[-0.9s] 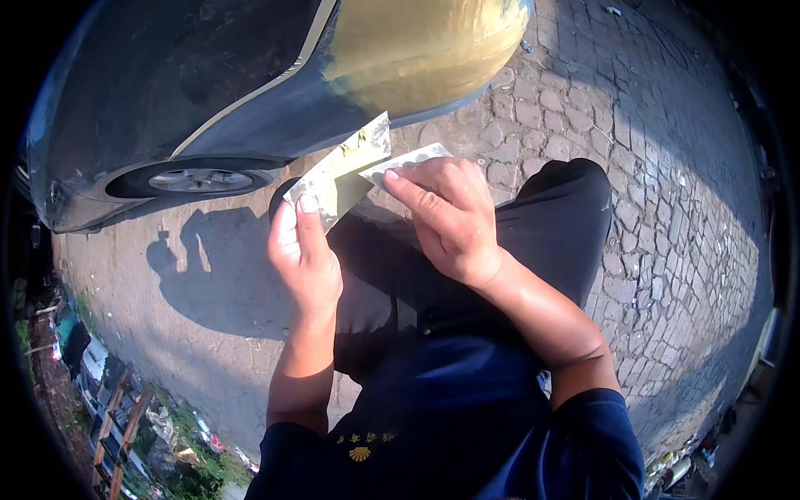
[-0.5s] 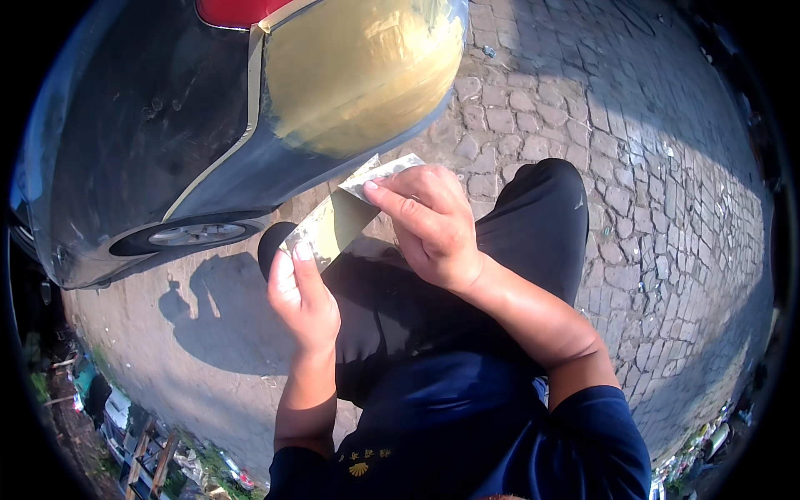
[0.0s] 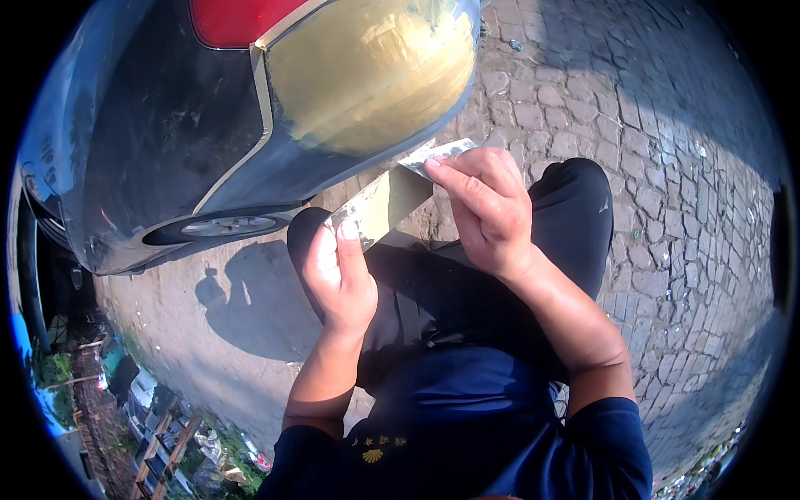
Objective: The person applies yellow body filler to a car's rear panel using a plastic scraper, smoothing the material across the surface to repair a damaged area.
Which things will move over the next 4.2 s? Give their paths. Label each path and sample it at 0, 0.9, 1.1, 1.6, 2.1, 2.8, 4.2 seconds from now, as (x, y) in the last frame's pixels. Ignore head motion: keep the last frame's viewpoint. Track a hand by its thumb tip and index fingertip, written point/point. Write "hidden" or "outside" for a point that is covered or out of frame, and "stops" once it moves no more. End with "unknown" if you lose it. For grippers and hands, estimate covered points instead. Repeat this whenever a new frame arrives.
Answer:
wide filler-coated scraper: (379, 206) (403, 220) (441, 223) (406, 170) (404, 213) (427, 230) (406, 251)
small gray scraper: (438, 159) (496, 227) (525, 186) (484, 160) (439, 184) (491, 172) (454, 122)
left hand: (349, 224)/(360, 206) (337, 210)/(352, 196) (382, 206)/(400, 196) (364, 193)/(377, 177) (405, 216)/(406, 230) (372, 213)/(384, 198) (357, 235)/(367, 215)
right hand: (456, 185)/(434, 163) (509, 241)/(481, 220) (543, 193)/(516, 172) (504, 134)/(495, 128) (442, 164)/(436, 157) (510, 164)/(492, 160) (467, 124)/(462, 113)

